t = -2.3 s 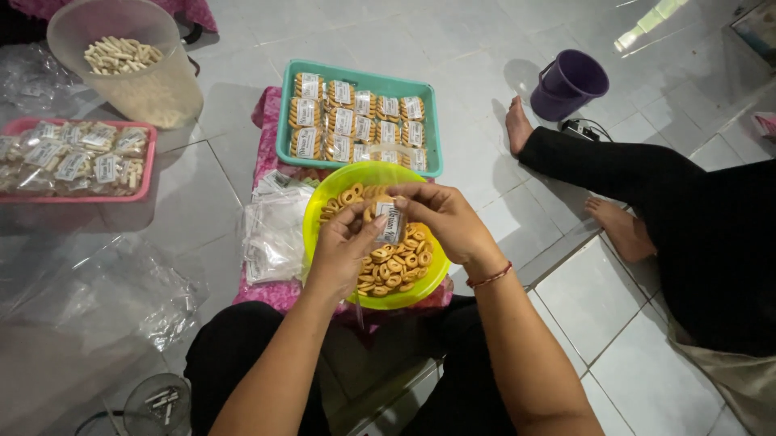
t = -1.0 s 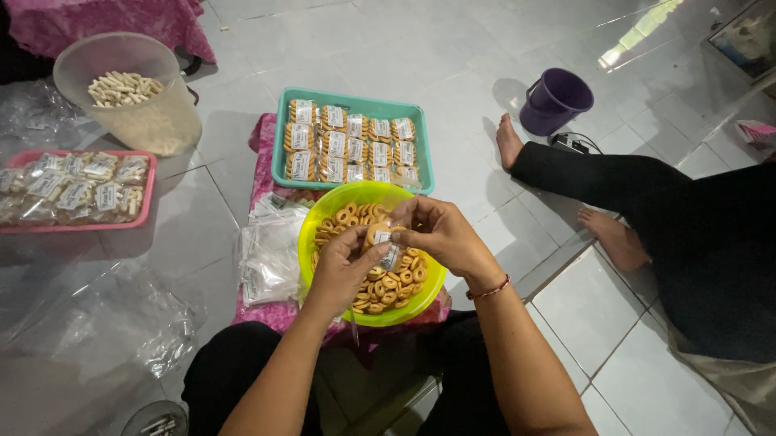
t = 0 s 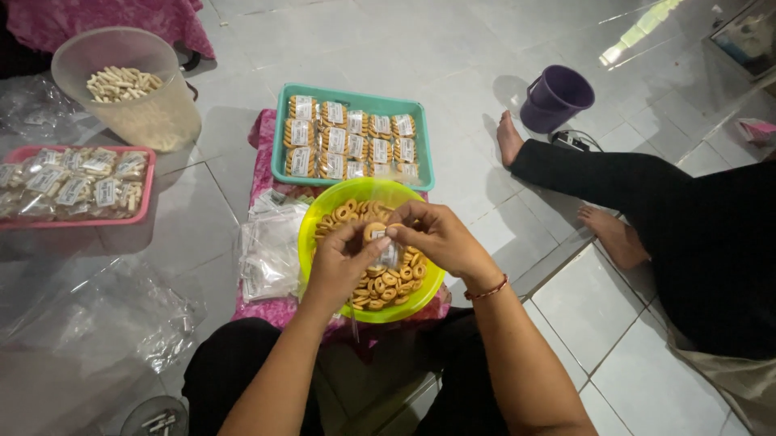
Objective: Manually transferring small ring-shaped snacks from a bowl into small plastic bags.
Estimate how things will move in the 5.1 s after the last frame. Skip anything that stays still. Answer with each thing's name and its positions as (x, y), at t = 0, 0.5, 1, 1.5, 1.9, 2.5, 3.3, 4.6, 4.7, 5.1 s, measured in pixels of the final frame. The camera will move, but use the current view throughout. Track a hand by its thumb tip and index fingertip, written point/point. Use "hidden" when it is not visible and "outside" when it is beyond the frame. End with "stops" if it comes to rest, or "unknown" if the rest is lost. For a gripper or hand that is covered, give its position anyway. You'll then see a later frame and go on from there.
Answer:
filled snack packet with white label: (382, 246) (374, 246) (367, 238) (361, 228) (359, 236) (357, 224) (355, 193) (310, 50) (662, 69) (662, 69)
left hand: (387, 245)/(380, 235) (371, 229)/(373, 228) (356, 220)/(359, 226) (357, 226)/(353, 236) (345, 225)/(342, 235) (384, 241)/(359, 220) (273, 196)/(266, 187) (289, 196)/(292, 187) (290, 198)/(292, 190) (307, 197)/(306, 189)
right hand: (389, 238)/(389, 232) (389, 224)/(387, 224) (388, 212)/(384, 222) (386, 216)/(393, 210) (369, 236)/(376, 226) (382, 222)/(377, 211) (403, 206)/(410, 183) (372, 146)/(375, 128) (374, 175)/(362, 154) (491, 269)/(486, 253)

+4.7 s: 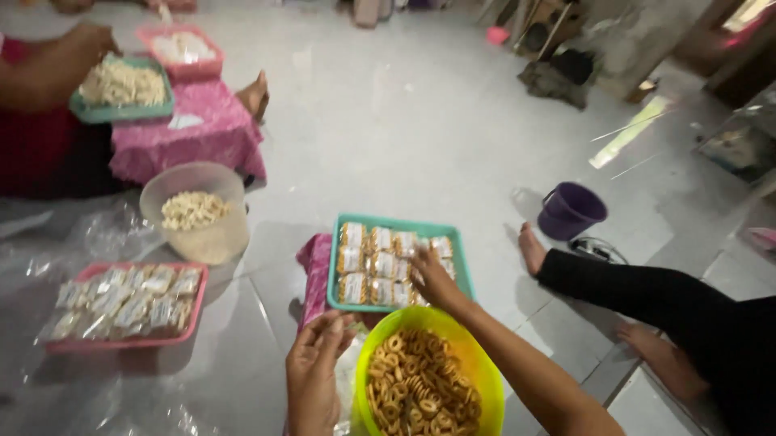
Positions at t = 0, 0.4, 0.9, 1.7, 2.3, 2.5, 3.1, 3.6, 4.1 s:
left hand: (337, 330)/(338, 316) (355, 329)/(352, 316) outside outside outside outside outside/(387, 427) (345, 387)/(306, 348) (310, 375)/(288, 351)
right hand: (413, 278)/(402, 258) (553, 414)/(545, 393) outside outside/(561, 414) outside/(564, 427) outside/(559, 427) (510, 366)/(507, 344) (446, 378)/(438, 357) (467, 383)/(460, 363)

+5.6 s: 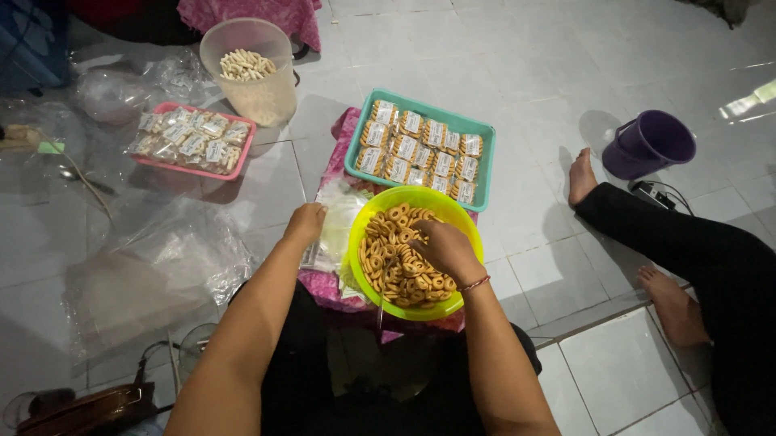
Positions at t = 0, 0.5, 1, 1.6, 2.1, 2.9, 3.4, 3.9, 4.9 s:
small clear plastic bag: hidden hidden hidden (329, 217) (329, 211) (354, 207) (400, 188) (421, 175) (399, 219)
left hand: (324, 210)/(325, 213) (317, 210)/(319, 205) (323, 216)/(327, 212) (320, 201)/(318, 199) (321, 198)/(326, 190) (346, 226)/(352, 224) (347, 222)/(339, 193) (338, 242)/(350, 221) (349, 223)/(333, 191)
right hand: (414, 243)/(415, 231) (413, 243)/(414, 230) (415, 243)/(416, 228) (416, 242)/(417, 226) (406, 235)/(410, 220) (370, 231)/(364, 210) (430, 188)/(425, 176) (453, 179)/(450, 170) (432, 205)/(433, 183)

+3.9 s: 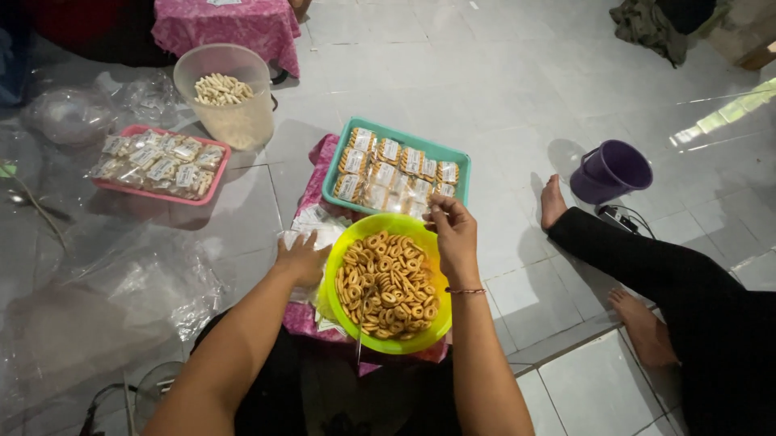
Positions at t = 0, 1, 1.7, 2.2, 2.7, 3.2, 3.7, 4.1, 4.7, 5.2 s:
small clear plastic bag: (403, 203) (381, 248) (370, 295) (363, 304) (353, 313) (360, 314) (360, 320) (331, 328) (339, 321) (342, 321)
metal spoon: (361, 326) (361, 326) (361, 326) (361, 326) (361, 326) (361, 326) (361, 326) (385, 315) (436, 278) (432, 297)
left hand: (316, 270)/(329, 248) (329, 252)/(313, 218) (358, 289)/(363, 277) (363, 291)/(364, 272) (367, 299)/(372, 277) (386, 332)/(382, 278) (362, 341)/(378, 296) (335, 350)/(345, 307) (342, 350)/(352, 309) (346, 352)/(357, 312)
right hand: (434, 208)/(431, 199) (414, 234)/(415, 212) (378, 267)/(381, 245) (371, 282)/(374, 281) (366, 289)/(368, 293) (372, 281)/(367, 289) (390, 311)/(380, 298) (388, 365)/(376, 334) (448, 285)/(441, 272) (457, 289)/(452, 280)

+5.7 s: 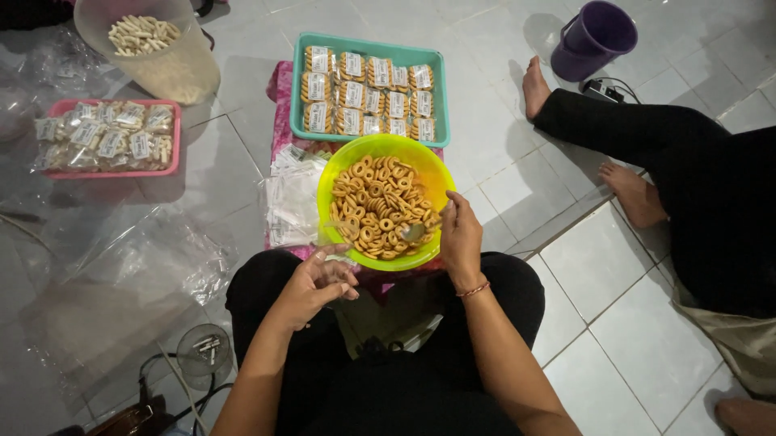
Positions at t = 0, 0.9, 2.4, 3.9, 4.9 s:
small clear plastic bag: (333, 262) (334, 261) (332, 259) (338, 248) (344, 240)
metal spoon: (433, 225) (422, 220) (399, 214) (390, 201) (410, 196)
left hand: (345, 288)/(346, 247) (345, 288)/(345, 248) (347, 285)/(348, 245) (347, 255)/(348, 248) (352, 244)/(352, 240)
right hand: (455, 203)/(451, 192) (447, 203)/(442, 195) (407, 218)/(401, 212) (434, 171)/(422, 162) (456, 175)/(443, 165)

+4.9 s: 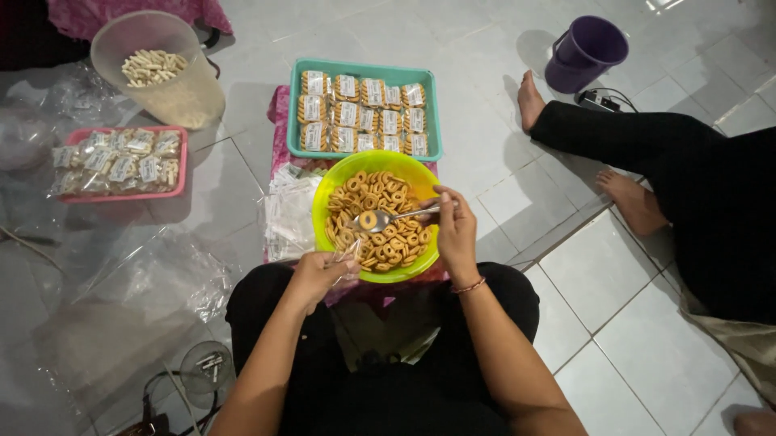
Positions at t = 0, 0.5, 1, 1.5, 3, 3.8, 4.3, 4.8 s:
small clear plastic bag: (343, 260) (345, 267) (339, 264) (338, 238) stops
metal spoon: (405, 216) (388, 233) (379, 236) (365, 225) (368, 228) (433, 197) (393, 235) (406, 244)
single ring-shaped snack: (369, 219) (357, 249) (344, 261) (336, 239) (318, 255) stops
left hand: (351, 264)/(351, 260) (355, 264)/(353, 263) (323, 237)/(346, 243) (323, 237)/(328, 218) (310, 231)/(316, 224) (300, 232)/(309, 223) stops
right hand: (448, 195)/(436, 186) (420, 206)/(408, 198) (414, 210)/(399, 202) (410, 219)/(395, 211) (410, 222)/(398, 215) (487, 191)/(475, 183) (415, 208)/(407, 202) (423, 208)/(420, 204)

